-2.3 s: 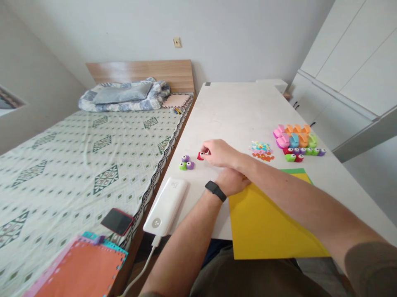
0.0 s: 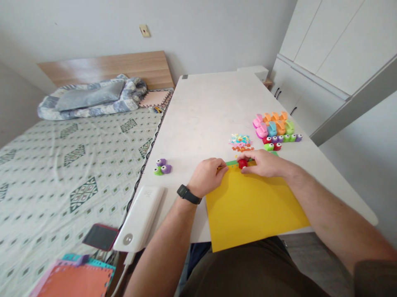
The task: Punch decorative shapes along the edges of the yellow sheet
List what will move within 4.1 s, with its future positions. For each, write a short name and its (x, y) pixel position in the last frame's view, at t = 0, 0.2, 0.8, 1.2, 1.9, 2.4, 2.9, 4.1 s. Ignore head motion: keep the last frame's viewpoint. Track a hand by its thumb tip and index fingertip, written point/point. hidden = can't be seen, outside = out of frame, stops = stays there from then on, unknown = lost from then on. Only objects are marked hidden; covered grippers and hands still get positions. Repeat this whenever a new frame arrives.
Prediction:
red craft punch: (243, 163) (243, 163) (243, 163) (243, 163) (242, 166) (241, 166) (240, 166) (246, 152)
left hand: (226, 168)/(226, 171) (226, 168)/(226, 171) (226, 169)/(226, 171) (237, 169)/(230, 162) (252, 177)/(241, 164) (250, 177)/(240, 166) (249, 177)/(241, 164) (239, 173)/(235, 160)
right hand: (243, 172)/(238, 164) (243, 171)/(240, 165) (242, 171)/(239, 167) (242, 171)/(241, 168) (244, 171)/(238, 167) (244, 172)/(240, 169) (242, 172)/(237, 169) (244, 159)/(240, 153)

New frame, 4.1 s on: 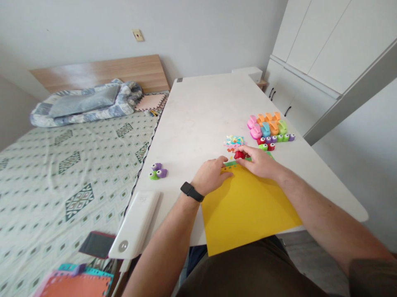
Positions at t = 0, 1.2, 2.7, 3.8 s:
red craft punch: (239, 154) (239, 153) (266, 134) (278, 146)
left hand: (233, 175)/(230, 162) (233, 174)/(237, 160) (226, 173)/(225, 172) (226, 173)/(225, 172)
right hand: (238, 161)/(234, 155) (241, 147)/(237, 157) (271, 133)/(264, 134) (277, 146)/(278, 142)

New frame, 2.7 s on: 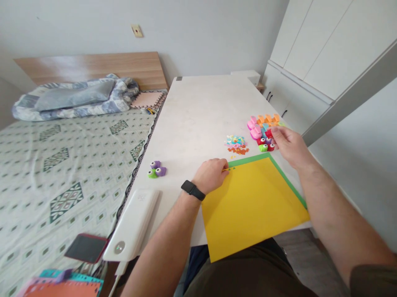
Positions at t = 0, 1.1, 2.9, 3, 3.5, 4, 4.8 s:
red craft punch: (269, 134) (278, 146) stops
purple craft punch: (161, 171) (161, 171) (170, 156) (187, 151) (242, 155) (240, 160) (237, 163)
right hand: (274, 132)/(265, 133) (277, 146)/(278, 143) (172, 159)/(172, 156) (188, 155)/(188, 150) (241, 161)/(234, 152) (241, 166)/(235, 159) (239, 170)/(233, 164)

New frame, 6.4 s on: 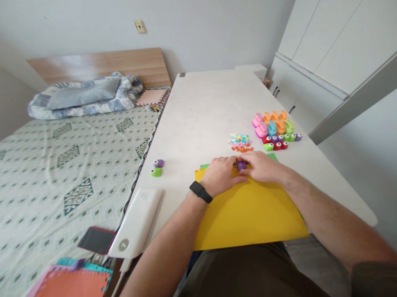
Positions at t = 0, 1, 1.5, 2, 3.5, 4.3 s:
purple craft punch: (241, 165) (241, 167) (240, 166) (243, 159) (251, 144) (252, 143)
left hand: (247, 179)/(240, 163) (247, 176)/(240, 167) (247, 176)/(240, 165) (242, 173)/(236, 161) (238, 170)/(237, 160) (237, 173)/(234, 169)
right hand: (242, 172)/(239, 168) (245, 172)/(239, 169) (243, 172)/(239, 169) (243, 166)/(239, 159) (255, 137)/(247, 149) (255, 138)/(251, 149)

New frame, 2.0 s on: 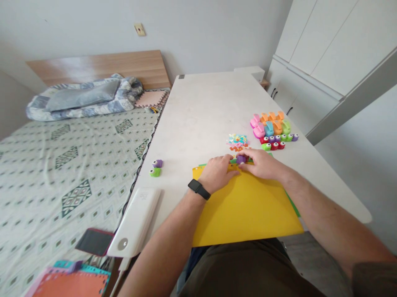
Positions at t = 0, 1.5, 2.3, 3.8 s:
yellow paper sheet: (246, 203) (246, 204) (245, 209) (245, 211)
purple craft punch: (241, 159) (249, 144) (249, 143) (240, 150)
left hand: (240, 173)/(235, 161) (236, 170)/(235, 160) (235, 173)/(233, 169) (236, 175)/(230, 171)
right hand: (241, 166)/(237, 159) (253, 137)/(245, 149) (252, 138)/(248, 149) (245, 143)/(239, 152)

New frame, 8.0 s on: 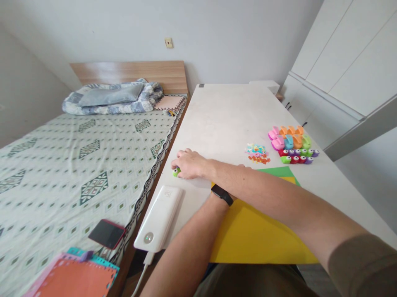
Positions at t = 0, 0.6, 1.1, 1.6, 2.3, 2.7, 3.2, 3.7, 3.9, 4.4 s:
green craft punch: (177, 172) (218, 153) (274, 159) (270, 172) (265, 172) (265, 175) stops
right hand: (179, 175)/(174, 170) (221, 158)/(219, 151) (275, 167)/(267, 156) (271, 178)/(261, 170) (268, 178)/(258, 167) (268, 180)/(258, 172) (266, 181)/(256, 171) (264, 182)/(255, 170) (264, 182)/(256, 172) (262, 181)/(258, 175)

